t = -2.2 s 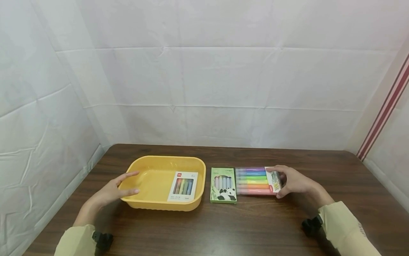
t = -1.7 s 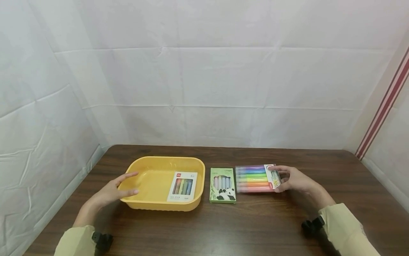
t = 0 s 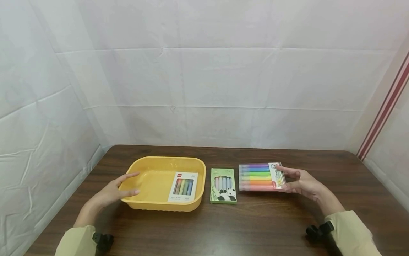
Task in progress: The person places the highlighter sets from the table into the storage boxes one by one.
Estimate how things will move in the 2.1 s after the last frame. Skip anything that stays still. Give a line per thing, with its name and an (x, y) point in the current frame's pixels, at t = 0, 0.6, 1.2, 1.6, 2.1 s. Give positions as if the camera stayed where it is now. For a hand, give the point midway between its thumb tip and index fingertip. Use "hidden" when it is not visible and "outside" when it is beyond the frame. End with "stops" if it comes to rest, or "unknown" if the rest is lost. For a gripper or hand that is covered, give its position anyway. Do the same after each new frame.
clear pack of rainbow highlighters: (261, 177) (262, 174) (258, 169) (254, 168) (249, 166)
right hand: (271, 174) (271, 171) (267, 168) (264, 166) (258, 165)

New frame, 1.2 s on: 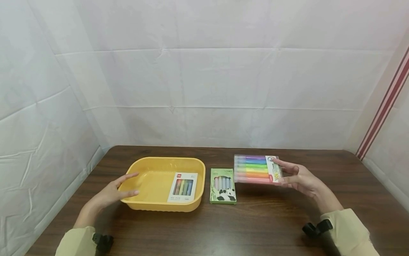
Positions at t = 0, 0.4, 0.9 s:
clear pack of rainbow highlighters: (258, 169) (254, 168) (248, 166)
right hand: (267, 168) (263, 166) (258, 165)

